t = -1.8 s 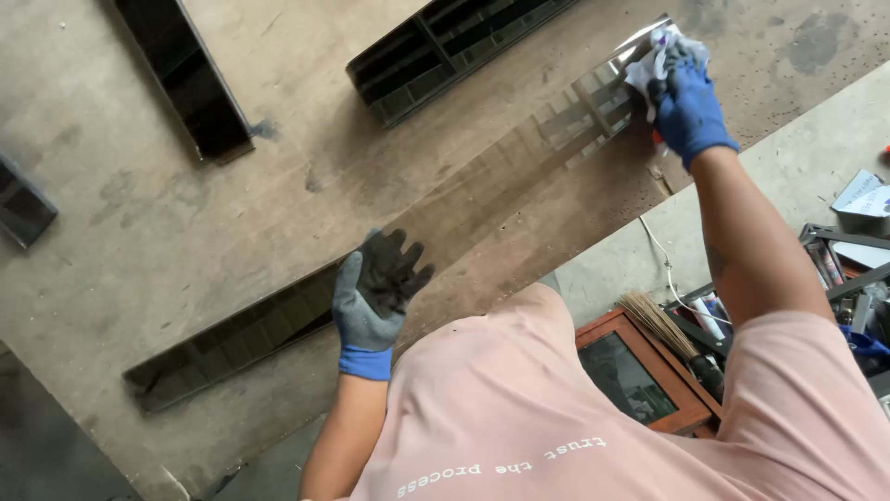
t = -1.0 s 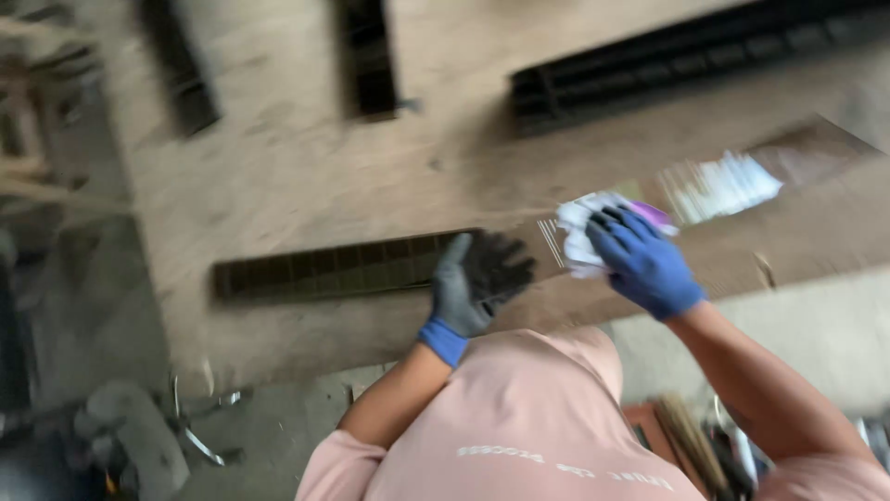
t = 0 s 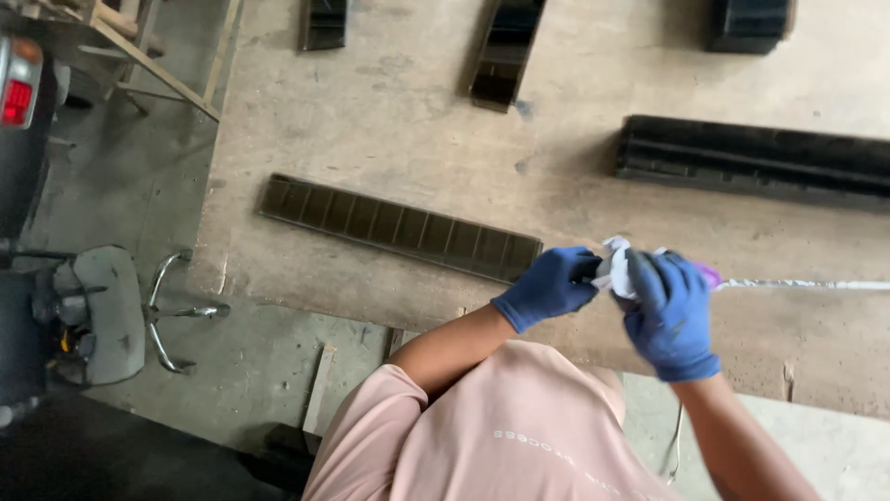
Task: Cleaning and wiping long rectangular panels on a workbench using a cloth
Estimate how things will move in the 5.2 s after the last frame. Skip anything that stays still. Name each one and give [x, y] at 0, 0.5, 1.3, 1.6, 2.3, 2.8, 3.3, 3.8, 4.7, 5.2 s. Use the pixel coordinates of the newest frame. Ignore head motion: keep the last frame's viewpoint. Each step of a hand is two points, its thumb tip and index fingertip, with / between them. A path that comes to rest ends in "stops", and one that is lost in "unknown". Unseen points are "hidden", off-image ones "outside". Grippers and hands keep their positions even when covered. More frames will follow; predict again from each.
white and purple cloth: [633, 271] [887, 270] [650, 265] [604, 248] [561, 277] [659, 273] [864, 276] [798, 268] outside outside
long tinted glass panel: [758, 284] [741, 262] [717, 249] [685, 242] [660, 249] [720, 251] [704, 273] [698, 267] [708, 252] [733, 265]
left hand: [597, 283]/[594, 279] [581, 260]/[594, 242] [579, 288]/[581, 253] [510, 219]/[564, 230] [522, 214]/[571, 230] [545, 237]/[571, 242] [539, 239]/[561, 246] [537, 235]/[560, 244] [530, 232]/[556, 242] [532, 239]/[550, 250]
right hand: [615, 290]/[629, 256] [875, 279]/outside [627, 261]/[642, 242] [579, 253]/[583, 218] [509, 300]/[518, 284] [632, 280]/[640, 255] [837, 263]/[880, 245] [791, 261]/[823, 239] outside outside

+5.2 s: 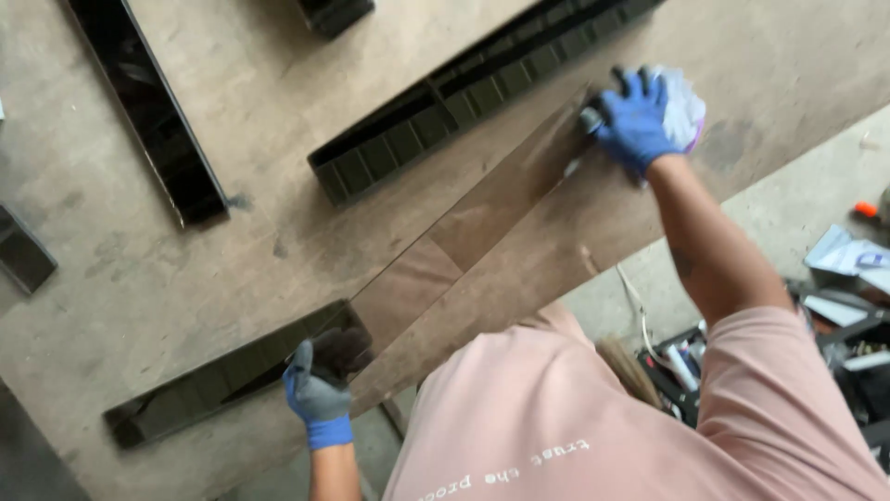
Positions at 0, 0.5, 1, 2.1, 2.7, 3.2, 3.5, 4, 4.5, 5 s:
long tinted glass panel: [473, 231] [493, 137] [497, 70] [483, 67] [489, 67] [480, 79] [487, 75] [460, 86] stops
left hand: [306, 345]/[334, 332] [273, 242]/[296, 231] [323, 151]/[325, 150] [420, 152]/[390, 86] [418, 160]/[398, 103] [314, 177]/[308, 152] [297, 159]/[292, 144] [171, 388]/[186, 367] [197, 478]/[214, 448] [147, 471]/[181, 431]
right hand: [584, 117]/[595, 102] outside/[686, 2] outside [600, 43]/outside [563, 74]/[511, 2] outside outside [383, 288]/[358, 284] [334, 361]/[274, 325] [328, 387]/[250, 344]

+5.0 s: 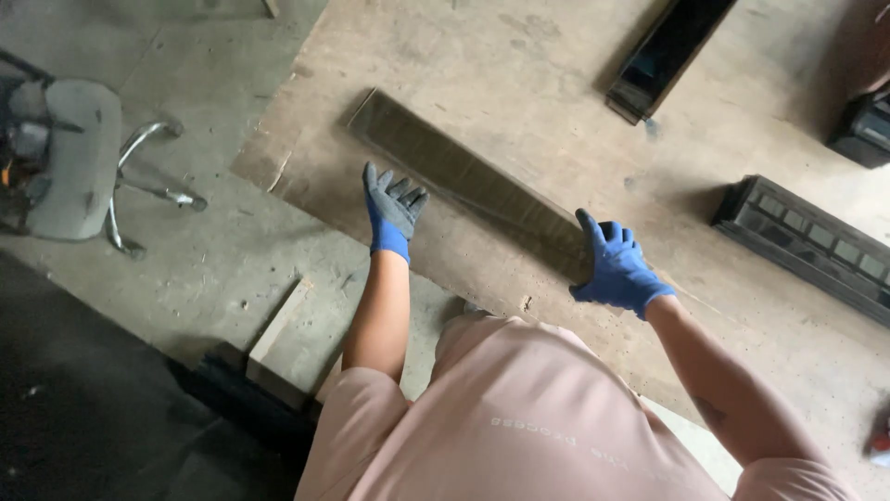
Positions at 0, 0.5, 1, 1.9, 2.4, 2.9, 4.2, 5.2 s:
white and purple cloth: [882, 438] [882, 438] [882, 438] outside [673, 326] [617, 298] [642, 283] [801, 390]
long tinted glass panel: [480, 192] [587, 261] [660, 338] [648, 338] [680, 336] [686, 326] [705, 313] [679, 329]
left hand: [370, 165]/[390, 171] [411, 162]/[482, 179] [552, 318]/[580, 289] [567, 305]/[579, 270] [589, 239]/[592, 248] [581, 216]/[606, 236] [582, 208]/[616, 221] [587, 233]/[605, 248]
right hand: [575, 299]/[582, 211] [715, 377]/[728, 300] [785, 424]/[792, 357] outside [672, 315]/[684, 295] [588, 301]/[615, 279] [591, 281]/[624, 248] [795, 359]/[807, 363]

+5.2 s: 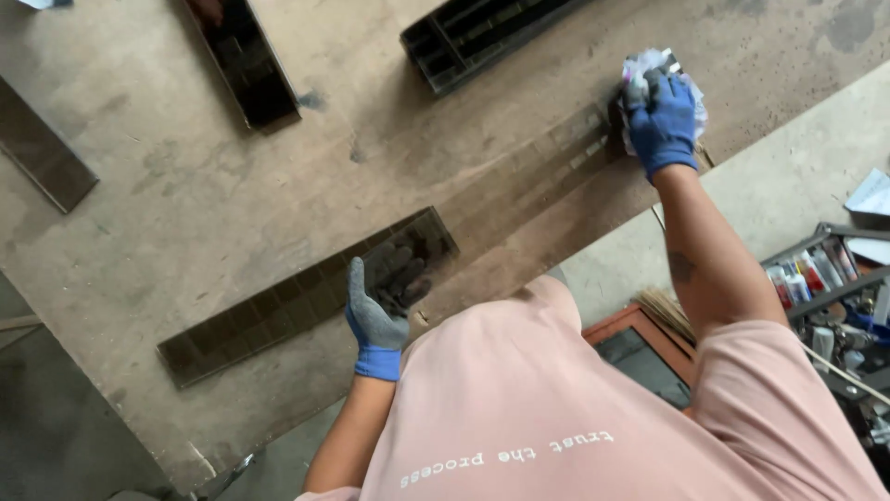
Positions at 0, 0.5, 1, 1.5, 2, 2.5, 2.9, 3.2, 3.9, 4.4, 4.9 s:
white and purple cloth: [659, 97] [676, 73] [608, 122] [643, 95] [381, 262] [548, 178] [554, 163] [491, 209] [617, 74] outside [674, 58]
long tinted glass panel: [528, 186] [540, 165] [530, 191] [525, 181] [512, 184] [526, 198] [532, 183] [530, 182] [553, 141] [544, 130] [549, 185]
left hand: [359, 268]/[390, 248] [362, 267]/[390, 253] [356, 260]/[386, 247] [350, 251]/[381, 242] [323, 262]/[358, 242] [335, 278]/[386, 254] [403, 290]/[386, 253] [400, 256]/[404, 253] [412, 272]/[415, 234] [414, 268]/[398, 245] [423, 269]/[439, 244]
right hand: [618, 97]/[631, 84] [627, 78]/[650, 61] [578, 113]/[608, 86] [610, 114]/[625, 90] [371, 352]/[346, 292] [546, 213]/[514, 175] [560, 182]/[526, 159] [474, 250]/[454, 199] [597, 97]/[588, 74] [679, 6]/outside [699, 33]/[698, 52]

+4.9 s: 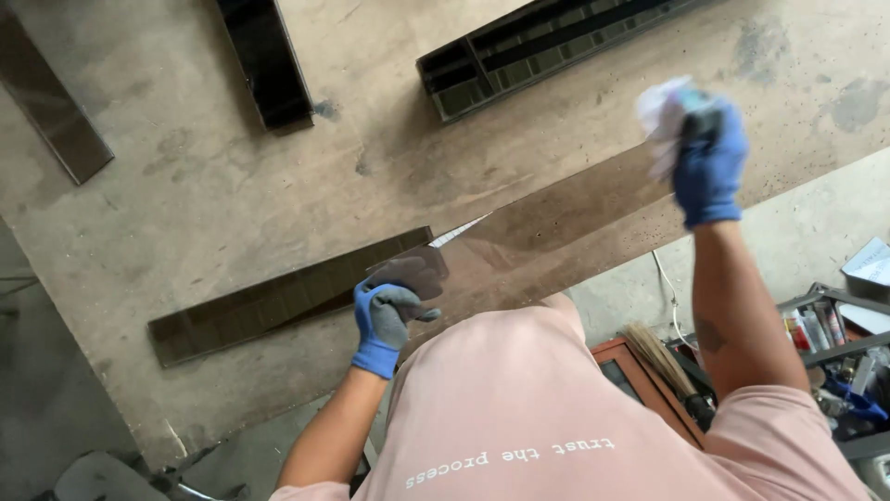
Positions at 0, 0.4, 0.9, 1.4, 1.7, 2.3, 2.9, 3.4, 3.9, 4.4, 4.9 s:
white and purple cloth: [676, 122] [430, 258] [450, 271] [621, 185] [557, 210] [667, 154] [685, 140] [543, 220] [585, 183] [495, 254] [853, 95]
long tinted glass panel: [540, 228] [555, 202] [569, 202] [548, 217] [543, 206] [529, 217] [534, 208] [535, 213] [542, 206] [552, 199] [542, 222]
left hand: [410, 292]/[428, 270] [345, 252]/[380, 251] [344, 267]/[368, 251] [369, 269]/[397, 257] [378, 266]/[400, 257] [370, 268]/[399, 259] [374, 268]/[399, 259] [394, 270]/[417, 269] [350, 273]/[406, 266] [381, 268]/[399, 263] [414, 270]/[418, 251]
right hand: [701, 103]/[699, 120] [386, 319]/[388, 288] [377, 376]/[365, 316] [565, 212]/[584, 172] [539, 228]/[543, 190] [660, 139]/[685, 115] [677, 146]/[692, 127] [522, 235]/[536, 215] [547, 198]/[558, 179] [481, 336]/[466, 316] [854, 84]/[861, 62]

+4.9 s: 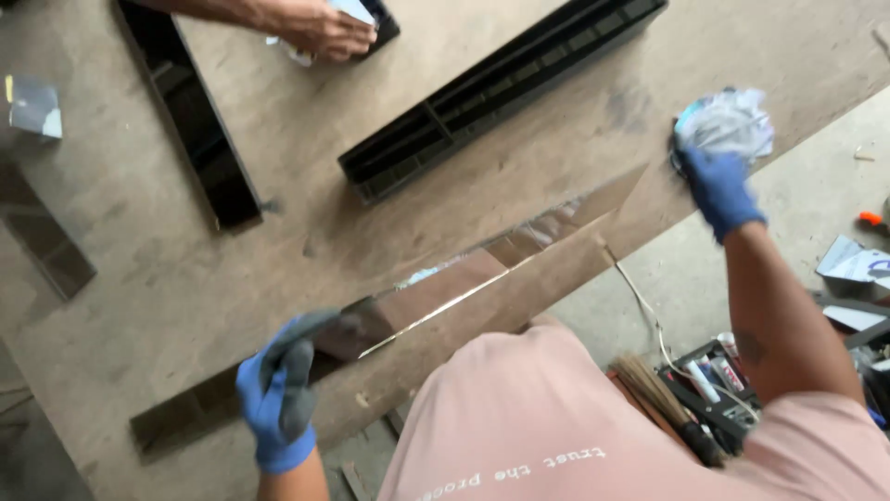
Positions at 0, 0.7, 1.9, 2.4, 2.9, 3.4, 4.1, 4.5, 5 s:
long tinted glass panel: [466, 276] [520, 263] [493, 90] stops
long tinted glass panel: [257, 379] [257, 379] [257, 379] [257, 379] [257, 379] [247, 385] [262, 388] [276, 352] [420, 318]
left hand: [304, 345]/[314, 326] [258, 345]/[237, 310] [343, 176]/[339, 171] [302, 172]/[294, 189] [229, 418]/[233, 398] outside/[245, 495] [159, 497]/[187, 453] outside/[120, 452] [282, 433]/[297, 376]
right hand: [678, 133]/[688, 113] [689, 145]/[690, 135] outside/[603, 31] [608, 18]/[606, 62] [412, 328]/[374, 281] [360, 360]/[305, 321] [380, 386]/[303, 343] [459, 278]/[373, 235] [565, 225]/[493, 184]

